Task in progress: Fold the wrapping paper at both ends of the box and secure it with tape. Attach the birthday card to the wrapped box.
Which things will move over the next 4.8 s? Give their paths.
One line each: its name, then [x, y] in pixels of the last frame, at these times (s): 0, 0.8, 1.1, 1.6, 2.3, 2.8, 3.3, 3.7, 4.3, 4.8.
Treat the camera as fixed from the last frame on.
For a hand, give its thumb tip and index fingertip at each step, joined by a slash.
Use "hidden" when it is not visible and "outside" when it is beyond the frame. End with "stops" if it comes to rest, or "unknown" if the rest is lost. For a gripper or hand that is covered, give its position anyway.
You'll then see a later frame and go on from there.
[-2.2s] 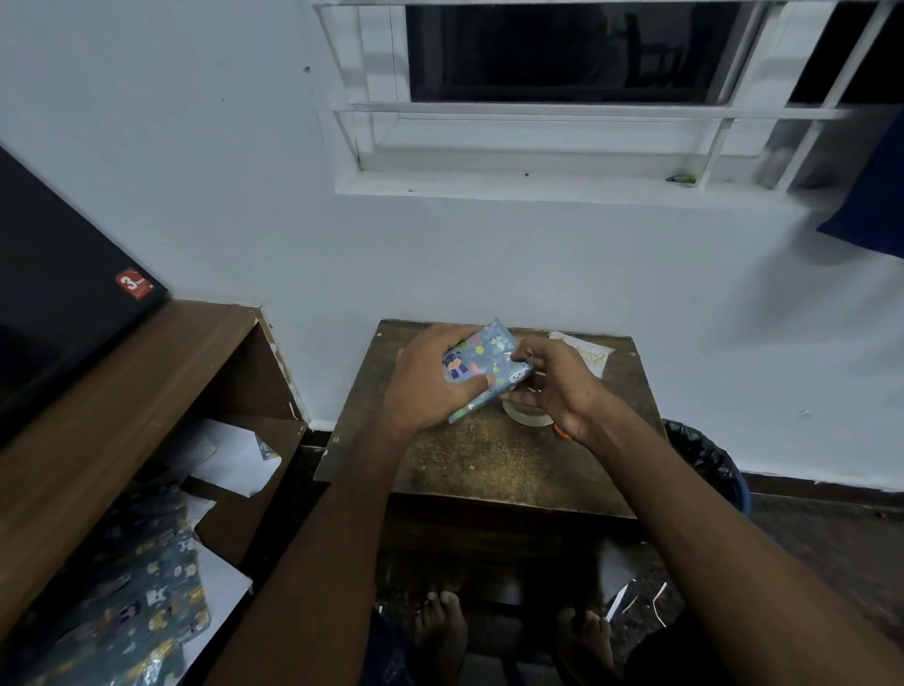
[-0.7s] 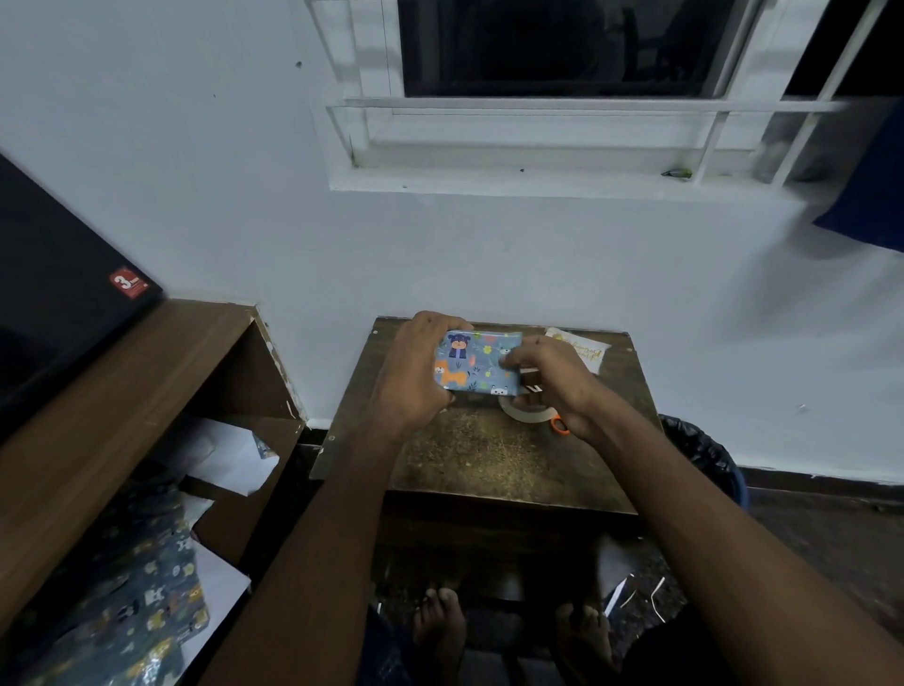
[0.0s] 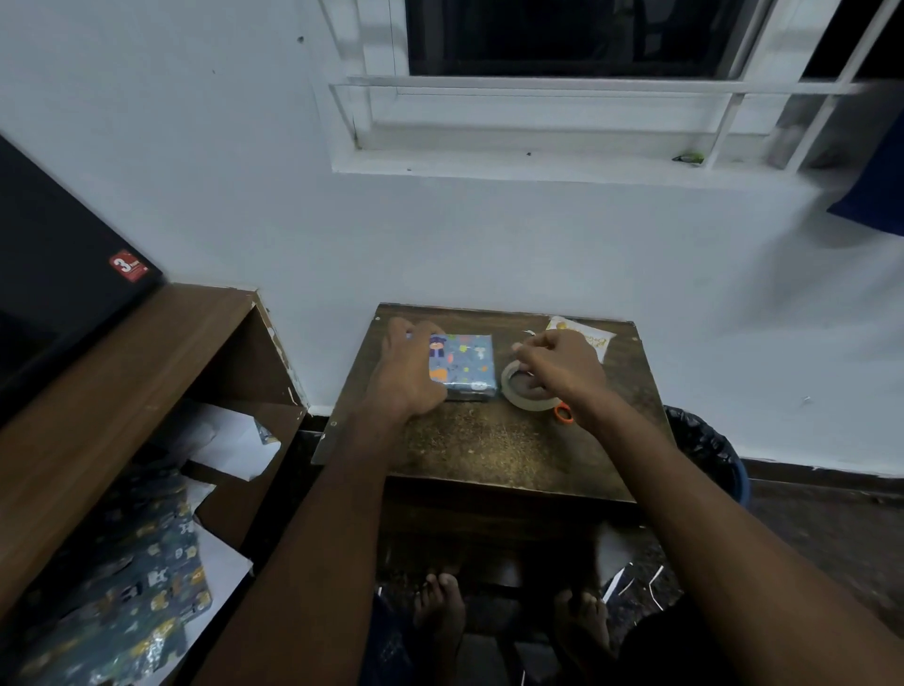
box wrapped in blue patterned paper: [456, 366] [432, 370] stops
white birthday card: [582, 335] [582, 335] [582, 335] [582, 335] [582, 335] [582, 335] [583, 332] [590, 326] [544, 333] [492, 345]
roll of clear tape: [531, 385] [530, 371] [537, 376] [535, 371] [547, 375] [580, 397] stops
left hand: [435, 385]/[440, 333] [515, 362]/[522, 330] [527, 361]/[530, 356] [523, 359]/[511, 375] [541, 340]/[516, 383] [552, 343]/[563, 345] [577, 345]/[548, 317] [555, 316]/[560, 328] [525, 313]/[516, 288] [498, 378]/[461, 330]
right hand: [515, 349]/[520, 360] [548, 374]/[541, 382] [555, 373]/[532, 376] [535, 385]/[540, 381] [557, 391]/[572, 386] [586, 390]/[583, 397] [598, 353]/[596, 339] [609, 354]/[604, 330] [544, 326]/[547, 328] [472, 363]/[483, 347]

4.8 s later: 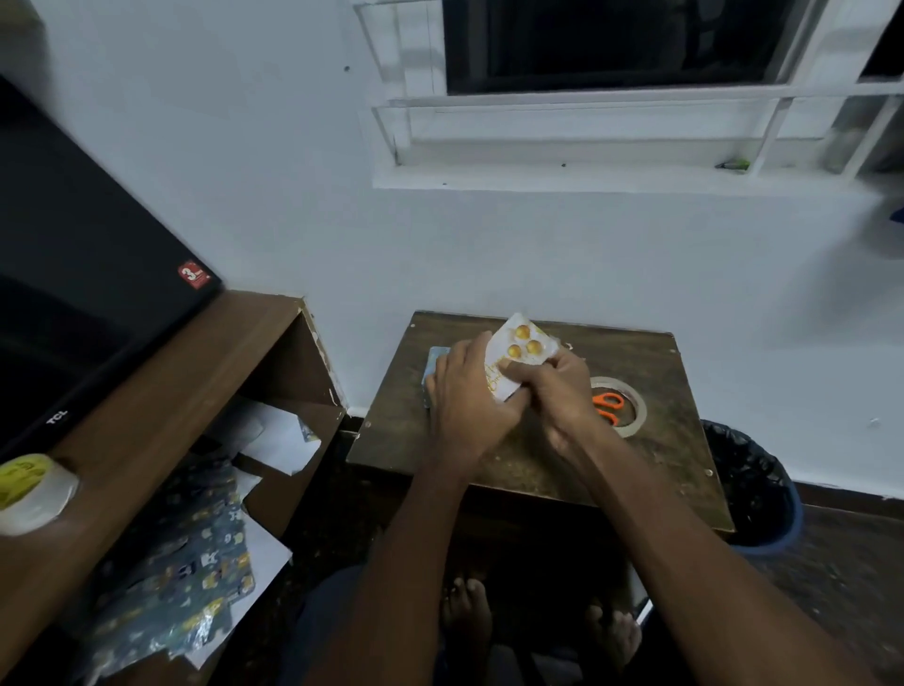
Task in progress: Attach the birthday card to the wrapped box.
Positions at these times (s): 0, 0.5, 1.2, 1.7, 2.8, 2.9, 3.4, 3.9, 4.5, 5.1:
box wrapped in blue patterned paper: [436, 365] [436, 365] [464, 384] [495, 377] [497, 368] stops
white birthday card: [517, 355] [464, 356] [464, 363] [495, 359] [502, 352] stops
roll of clear tape: [613, 407] [613, 407] [613, 407] [613, 407] [613, 407] [613, 407] [603, 404] [615, 376] [622, 372] [615, 408]
left hand: [524, 388]/[489, 339] [470, 394]/[463, 336] [464, 395]/[452, 339] [500, 391]/[479, 337] [516, 366]/[505, 330] [520, 346]/[515, 331] [569, 368]/[581, 364] [587, 364]/[595, 349] [599, 357]/[604, 352] [575, 340]/[587, 337]
right hand: [499, 371]/[511, 356] [483, 376]/[496, 330] [479, 392]/[490, 343] [513, 388]/[514, 344] [519, 380]/[529, 328] [535, 351]/[532, 333] [606, 433]/[596, 409] [617, 387]/[617, 380] [607, 381]/[610, 370] [603, 385]/[591, 370]

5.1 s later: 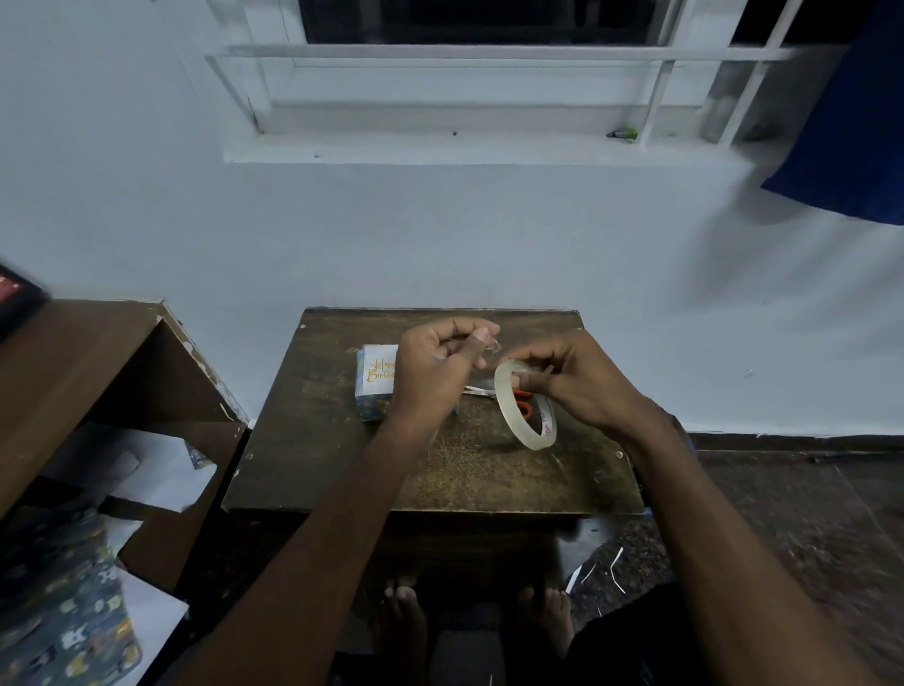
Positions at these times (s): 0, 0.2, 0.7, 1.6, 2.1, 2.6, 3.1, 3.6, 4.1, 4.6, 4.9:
roll of clear tape: [525, 405] [511, 403] [477, 456] [462, 415] [467, 424] [472, 429] [478, 418] [466, 429] [480, 418] [478, 428] [478, 438]
left hand: [479, 333]/[491, 329] [473, 329]/[483, 323] [463, 371]/[468, 355] [459, 345]/[463, 348] [457, 356]/[472, 361] [455, 356]/[469, 364] [473, 340]/[478, 346] [458, 345]/[471, 340] [485, 362]/[481, 328] [484, 367]/[483, 338] [476, 371]/[492, 349]
right hand: [512, 380]/[499, 365] [503, 378]/[490, 355] [482, 404]/[467, 383] [473, 382]/[461, 374] [475, 393]/[456, 383] [470, 396]/[455, 387] [480, 388]/[466, 380] [472, 402]/[458, 394] [487, 387]/[471, 376] [505, 396]/[492, 355] [522, 402]/[517, 391]

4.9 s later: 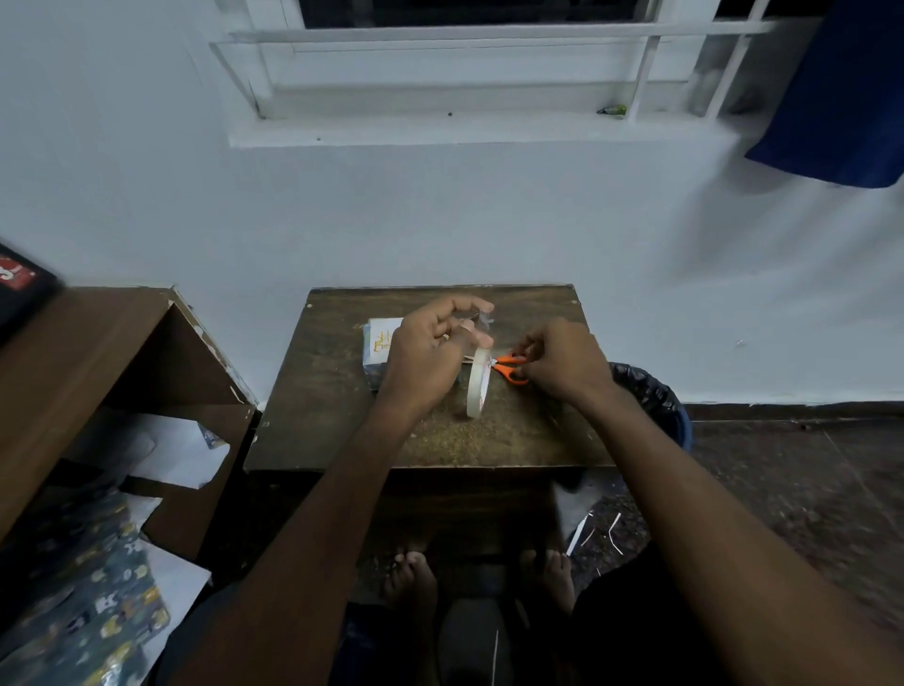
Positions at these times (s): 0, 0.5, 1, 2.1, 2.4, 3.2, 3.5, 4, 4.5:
roll of clear tape: [479, 382] [483, 390] [477, 385] [481, 386] [478, 387] [477, 390] [485, 391] [491, 397] [500, 378]
orange-handled scissors: [503, 365] [517, 364] [532, 344] [525, 350] [519, 347] [534, 351] [521, 380] [529, 392] [529, 392]
left hand: [476, 335]/[490, 315] [465, 341]/[491, 320] [458, 343]/[482, 317] [462, 356]/[498, 306] [490, 350]/[467, 294] [492, 353]/[455, 289] [500, 360]/[470, 283] [501, 348]/[473, 255] [497, 341]/[462, 269]
right hand: [520, 369]/[515, 359] [526, 365]/[525, 354] [556, 368]/[537, 348] [547, 368]/[524, 348] [541, 365]/[520, 346] [546, 365]/[538, 355] [534, 369]/[531, 357] [499, 368]/[501, 381] [502, 377]/[506, 378]

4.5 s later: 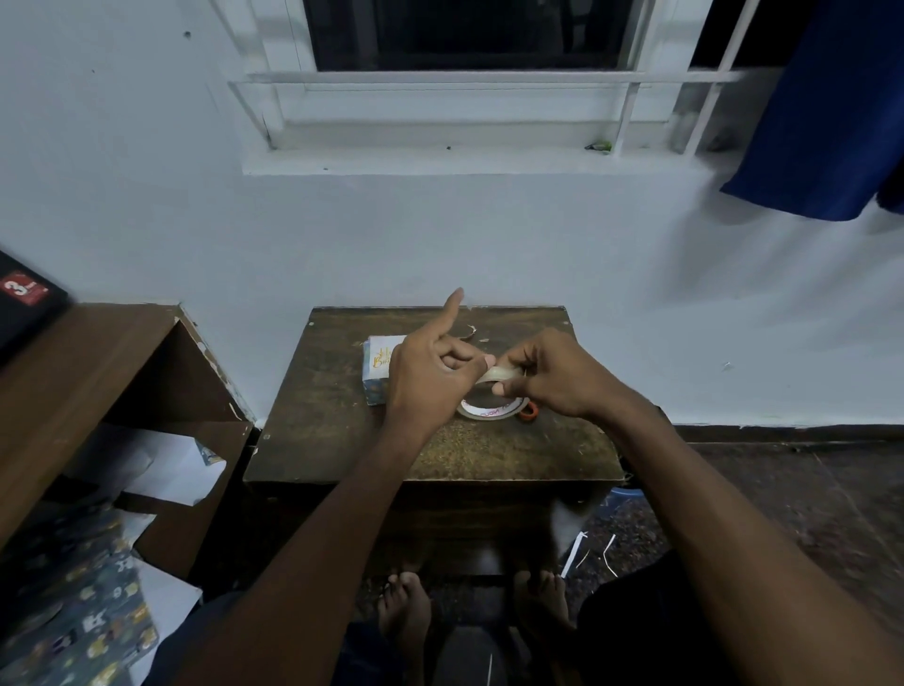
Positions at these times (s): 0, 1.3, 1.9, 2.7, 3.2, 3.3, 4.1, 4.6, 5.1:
white birthday card: [386, 355] [386, 355] [386, 355] [386, 355] [386, 361] [384, 360] [342, 320] [345, 321] [352, 319]
roll of clear tape: [493, 392] [493, 369] [482, 354] [495, 371] [507, 377] stops
small piece of clear tape: [463, 301] [451, 293] [445, 310] [406, 310] hidden hidden hidden hidden hidden
left hand: [490, 357]/[458, 289] [481, 348]/[447, 280] [483, 359]/[432, 299] [420, 382]/[395, 297] [434, 377]/[386, 289] [430, 378]/[381, 288] [384, 337]/[301, 292] [385, 326]/[307, 303] [393, 328]/[316, 301]
right hand: [495, 391]/[499, 392] [477, 376]/[500, 392] [472, 375]/[473, 372] [490, 382]/[493, 381] [432, 369]/[417, 353] [433, 367]/[418, 354] [424, 378]/[428, 340] stops

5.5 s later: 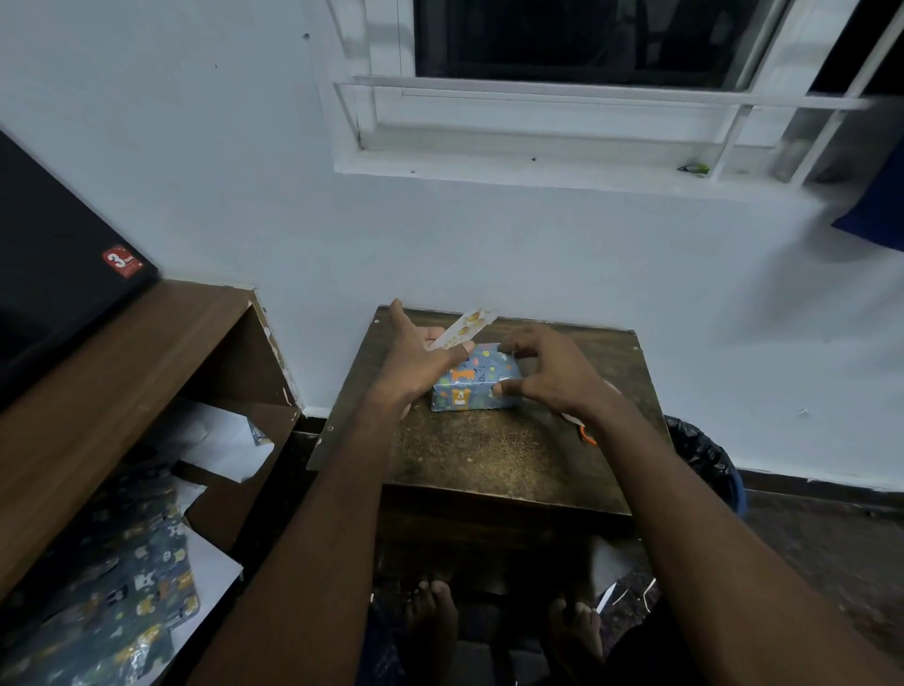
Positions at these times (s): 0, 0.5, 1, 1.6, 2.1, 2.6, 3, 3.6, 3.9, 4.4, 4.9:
white birthday card: [462, 330] [481, 363] [475, 365] [459, 364] [464, 366] [456, 368] [453, 370] [454, 373] [458, 372] [455, 363] [455, 363]
small piece of clear tape: hidden hidden hidden [443, 315] [445, 344] hidden hidden hidden hidden hidden hidden
left hand: [472, 347]/[398, 299] [482, 397]/[438, 289] [483, 395]/[432, 296] [463, 391]/[439, 315] [431, 373]/[448, 346] [435, 376]/[448, 347] [438, 371]/[444, 348] [451, 360]/[449, 355] [445, 359]/[443, 348] [509, 372]/[522, 327] [546, 382]/[564, 356]
right hand: [494, 389]/[499, 355] [502, 397]/[511, 323] [487, 383]/[478, 352] [465, 374]/[456, 357] [461, 374]/[466, 337] [460, 368]/[445, 335] [458, 365]/[444, 350] [459, 365]/[445, 351] [466, 367]/[447, 350] [529, 357]/[514, 347] [593, 430]/[597, 424]

